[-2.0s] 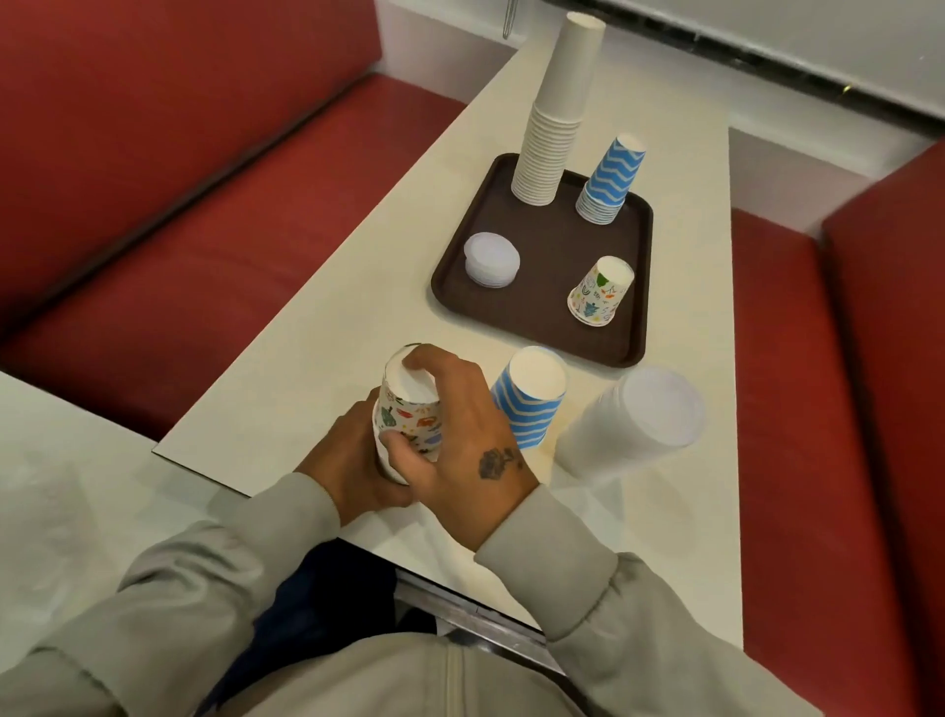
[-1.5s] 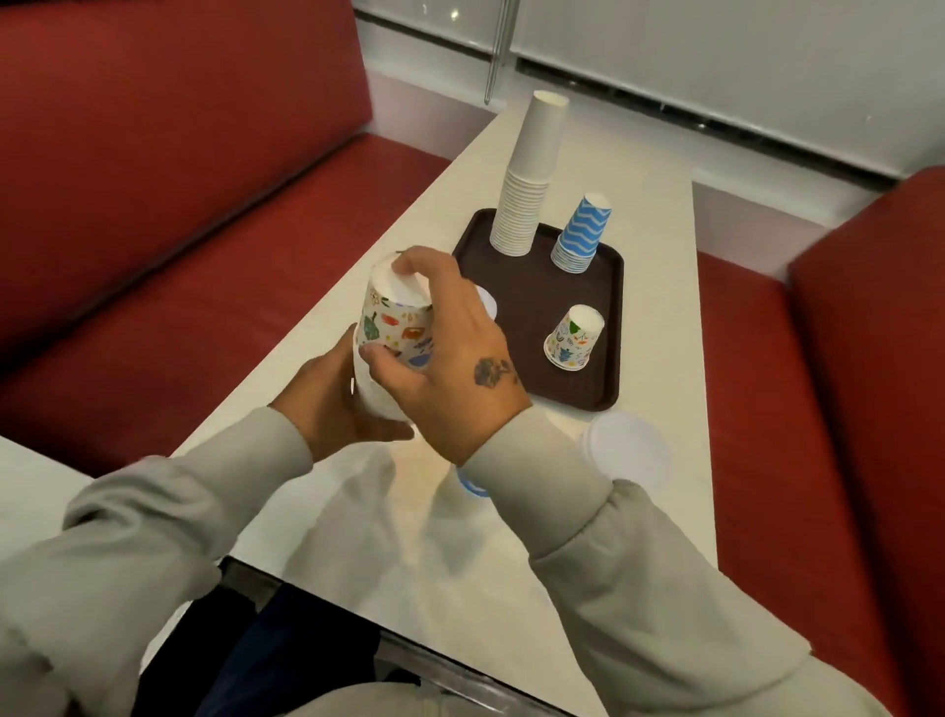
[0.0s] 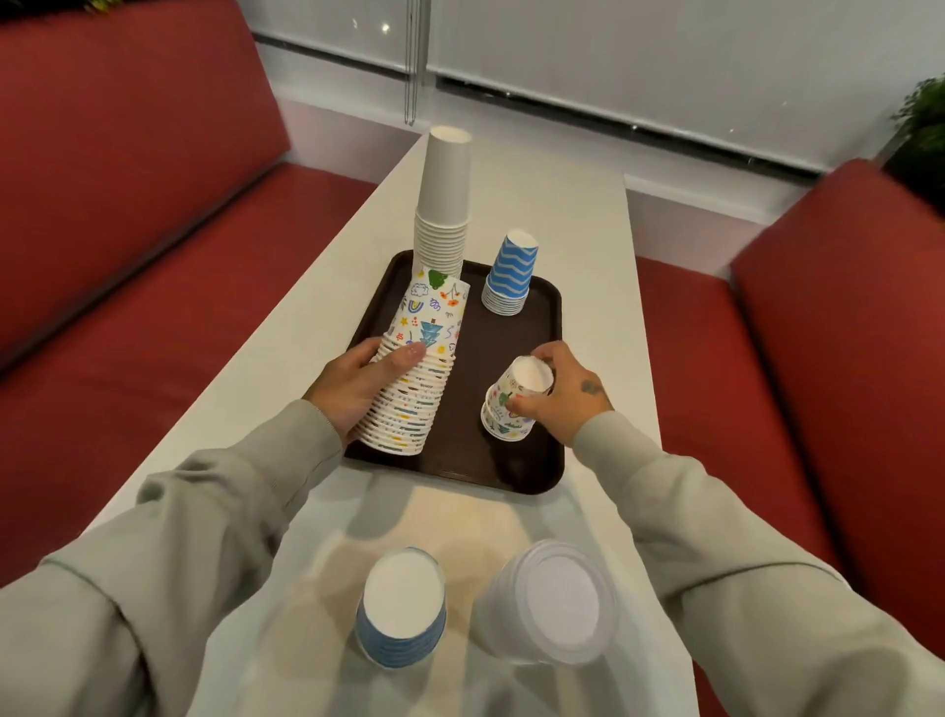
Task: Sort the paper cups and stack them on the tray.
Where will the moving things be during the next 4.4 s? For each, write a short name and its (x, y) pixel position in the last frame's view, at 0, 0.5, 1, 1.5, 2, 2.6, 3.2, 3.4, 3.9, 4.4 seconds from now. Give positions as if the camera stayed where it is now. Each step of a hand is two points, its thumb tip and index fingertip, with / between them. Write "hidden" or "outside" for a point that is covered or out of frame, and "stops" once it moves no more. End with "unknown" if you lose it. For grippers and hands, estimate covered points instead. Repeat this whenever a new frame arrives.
stack of colorful patterned paper cups: (415, 362) (449, 390) (422, 386) (433, 382) (441, 396) (425, 384) (442, 405) (422, 396) (426, 391) (453, 403)
colorful patterned paper cup: hidden (484, 345) (538, 328) (513, 405) (513, 405) hidden hidden hidden hidden hidden
colorful patterned paper cup: hidden hidden hidden hidden (486, 336) (519, 392) (517, 399) (517, 399) hidden hidden
colorful patterned paper cup: hidden hidden hidden hidden hidden hidden (499, 346) (551, 320) (518, 395) (514, 410)
left hand: (432, 353)/(421, 345) (472, 399)/(456, 354) (437, 383)/(417, 359) (451, 397)/(428, 362) (460, 404)/(439, 361) (445, 395)/(422, 366) (467, 415)/(444, 369) (443, 405)/(418, 368) (443, 400)/(422, 364) (470, 414)/(454, 376)
right hand: (509, 399)/(532, 358) (483, 321)/(504, 301) (529, 307)/(564, 285) (506, 344)/(530, 323) (498, 320)/(518, 298) (514, 390)/(534, 371) (509, 326)/(528, 322) (551, 306)/(581, 295) (516, 384)/(530, 367) (489, 340)/(517, 315)

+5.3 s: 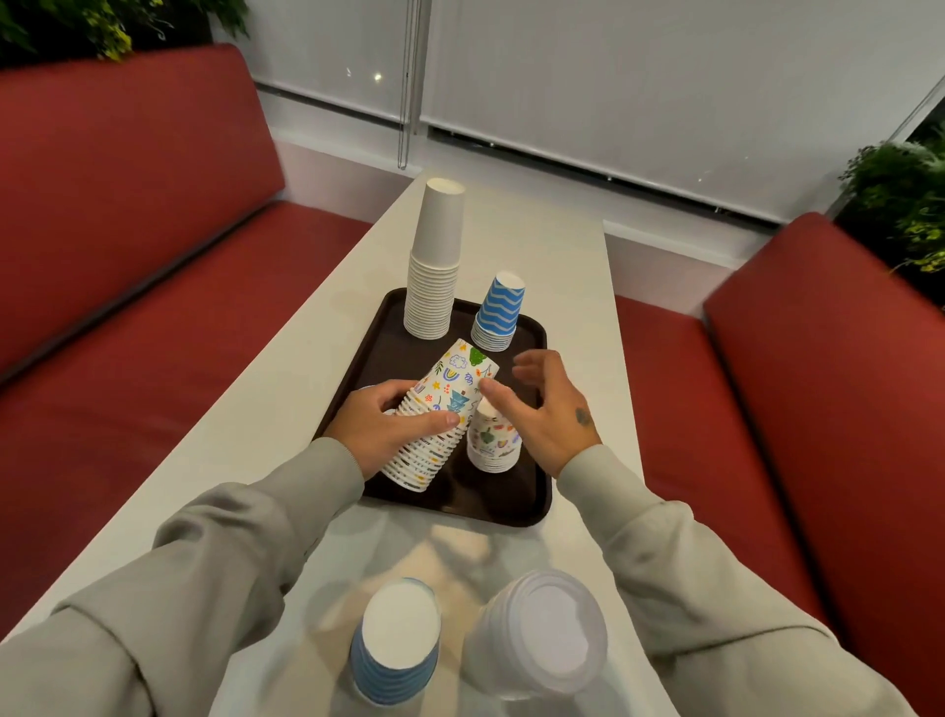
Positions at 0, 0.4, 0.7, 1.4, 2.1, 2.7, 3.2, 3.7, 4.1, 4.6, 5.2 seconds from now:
stack of colorful patterned paper cups: (440, 414) (451, 414) (423, 420) (428, 409) (401, 406) (445, 394) (433, 427) (407, 403) (439, 386) (426, 412) (409, 379)
colorful patterned paper cup: hidden (473, 379) (511, 348) (483, 430) (483, 430) hidden hidden hidden hidden hidden hidden
colorful patterned paper cup: hidden hidden hidden hidden (509, 371) (478, 440) (478, 440) hidden hidden hidden hidden
colorful patterned paper cup: hidden hidden hidden hidden hidden (457, 361) (495, 350) (488, 417) (475, 429) (475, 429) hidden
colorful patterned paper cup: hidden hidden hidden hidden hidden hidden hidden hidden (449, 360) (502, 329) (486, 418)
left hand: (454, 420)/(439, 393) (467, 430)/(449, 386) (437, 436)/(417, 397) (440, 422)/(417, 384) (409, 402)/(395, 395) (455, 429)/(444, 388) (453, 452)/(441, 417) (421, 411)/(413, 398) (456, 411)/(437, 368) (444, 439)/(420, 386) (422, 382)/(414, 374)
right hand: (485, 379)/(514, 359) (464, 386)/(492, 357) (502, 359)/(540, 327) (504, 372)/(509, 367) (501, 375)/(531, 348) (432, 388)/(481, 338) (465, 375)/(518, 321) (470, 451)/(505, 387) (429, 394)/(475, 336) (468, 362)/(527, 304) (487, 381)/(537, 331)

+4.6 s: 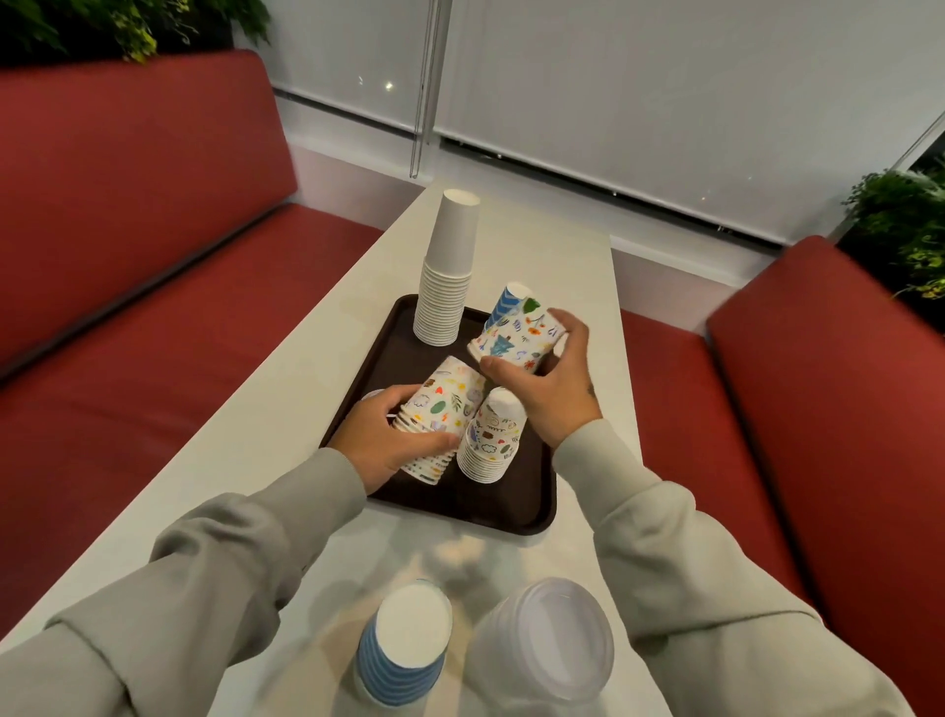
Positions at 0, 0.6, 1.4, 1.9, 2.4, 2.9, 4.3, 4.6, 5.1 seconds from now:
stack of colorful patterned paper cups: (439, 417) (424, 383) (450, 410) (415, 382) (429, 368) (453, 394) (578, 373) (544, 352) (522, 327)
colorful patterned paper cup: (518, 339) (499, 425) (499, 425) hidden hidden hidden hidden hidden hidden
colorful patterned paper cup: hidden hidden (534, 344) (504, 410) (487, 451) (487, 451) hidden hidden hidden
colorful patterned paper cup: hidden hidden hidden hidden hidden (428, 325) (518, 417) stops
left hand: (457, 444)/(433, 391) (437, 388)/(428, 380) (465, 446)/(438, 385) (424, 394)/(419, 390) (429, 366)/(436, 371) (451, 372)/(431, 345) (538, 364)/(518, 323) (575, 393)/(528, 340) (556, 368)/(511, 327)
right hand: (483, 369)/(542, 315) (500, 389)/(550, 342) (494, 370)/(549, 326) (480, 421)/(540, 352) (416, 397)/(455, 371) (445, 425)/(461, 374) (550, 410)/(585, 369) (523, 399)/(573, 355) (531, 410)/(572, 359)

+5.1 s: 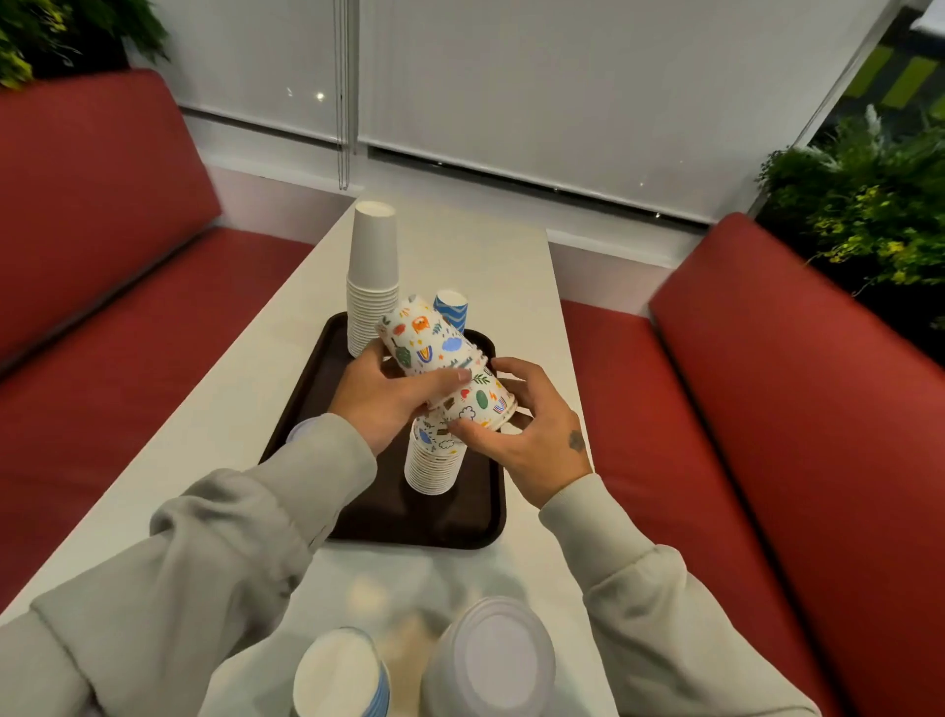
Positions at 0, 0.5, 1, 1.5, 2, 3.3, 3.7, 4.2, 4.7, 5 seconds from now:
stack of colorful patterned paper cups: (430, 343) (445, 377) (445, 410) (446, 430) stops
stack of blue zigzag paper cups: (341, 677) (341, 677) (341, 677) (341, 677) (341, 677) (323, 561) (379, 349) (392, 312) (363, 289) (372, 288)
colorful patterned paper cup: (480, 401) (554, 382) (505, 346) (451, 403) stops
few blue zigzag paper cups: hidden hidden hidden hidden hidden hidden hidden (457, 225) (464, 272) (455, 319)
left hand: (471, 381)/(429, 341) (473, 421)/(439, 360) (453, 459)/(433, 383) (435, 454)/(424, 403) (378, 488)/(366, 442) (335, 666)/(322, 564) (407, 435)/(376, 364) (407, 347)/(384, 314) (377, 316)/(359, 303) (383, 316)/(368, 299)
right hand: (454, 426)/(492, 367) (538, 401)/(559, 380) (475, 370)/(514, 328) (423, 430)/(460, 379) (472, 427)/(512, 377) (266, 602)/(347, 487) (338, 369)/(407, 293) (416, 247)/(466, 218) (440, 283)/(474, 261) (443, 331)/(474, 300)

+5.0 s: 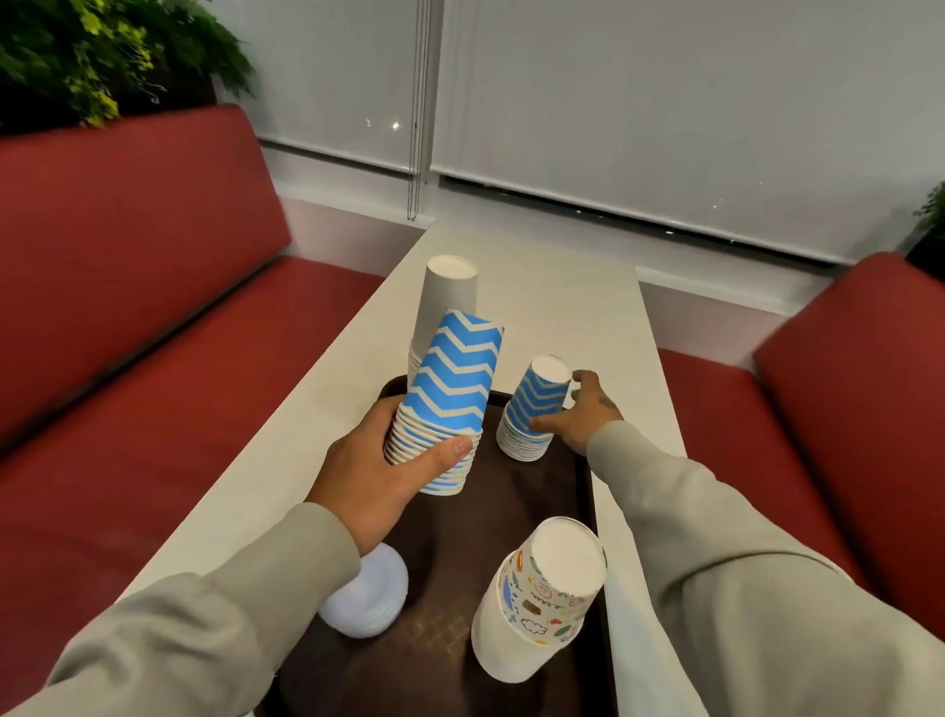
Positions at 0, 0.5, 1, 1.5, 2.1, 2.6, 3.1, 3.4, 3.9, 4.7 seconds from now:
stack of blue zigzag paper cups: (446, 392) (499, 372) (446, 404) (440, 394) (504, 368) (431, 411) (445, 392) (512, 344) (577, 343) (556, 381)
few blue zigzag paper cups: hidden hidden (591, 295) (542, 390) (536, 391) (529, 393) hidden hidden hidden hidden
few blue zigzag paper cups: hidden hidden hidden hidden hidden (585, 299) (539, 392) (539, 392) (539, 392) hidden
left hand: (462, 443)/(439, 403) (527, 436)/(483, 371) (470, 454)/(437, 417) (463, 444)/(432, 411) (533, 440)/(492, 382) (443, 453)/(419, 422) (457, 437)/(429, 405) (539, 398)/(487, 342) (447, 438)/(414, 382) outside
right hand: (529, 422)/(568, 377) (477, 396)/(503, 339) (546, 322)/(590, 286) (532, 390)/(579, 347) (479, 403)/(512, 332) (545, 322)/(600, 286) (564, 371)/(608, 325) (499, 361)/(535, 297) (550, 353)/(609, 308) outside

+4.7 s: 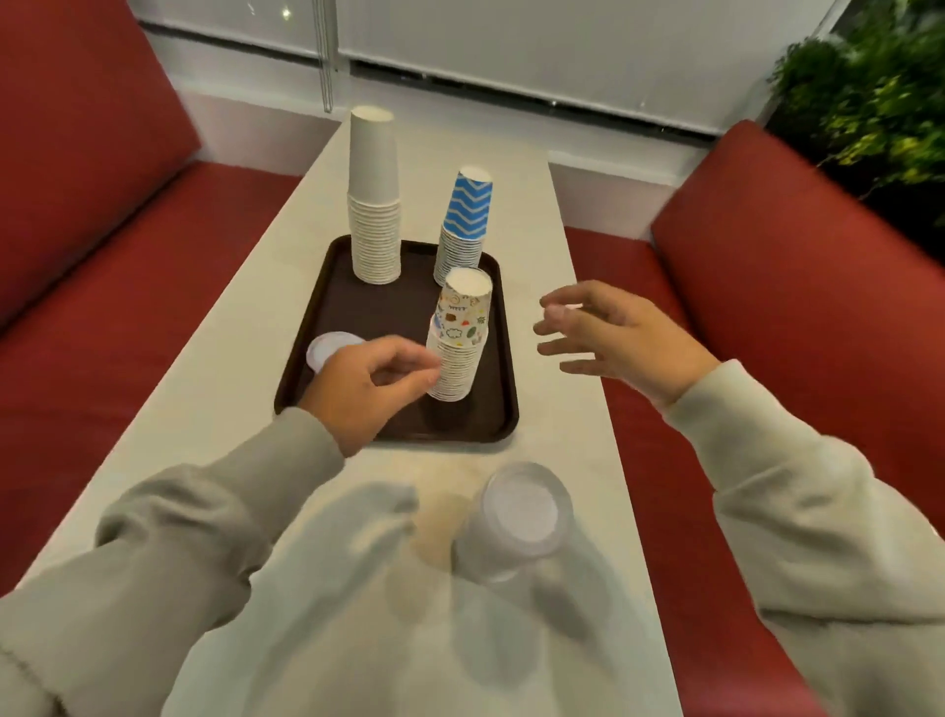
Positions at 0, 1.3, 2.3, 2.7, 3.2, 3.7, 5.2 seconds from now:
stack of translucent plastic lids: (514, 520) (447, 515) (245, 419) (187, 418) (204, 410) (223, 369) (236, 406)
few translucent plastic lids: hidden hidden (224, 269) (272, 330) (283, 331) (169, 288) (169, 288)
left hand: (433, 383)/(443, 367) (446, 571)/(432, 495) (282, 472)/(212, 399) (235, 469)/(153, 404) (251, 464)/(170, 402) (267, 429)/(200, 357) (277, 445)/(205, 377)
right hand: (544, 318)/(537, 314) (423, 552)/(443, 449) (285, 294)/(314, 227) (305, 355)/(325, 301) (315, 364)/(327, 306) (190, 395)/(219, 316) (297, 339)/(341, 294)

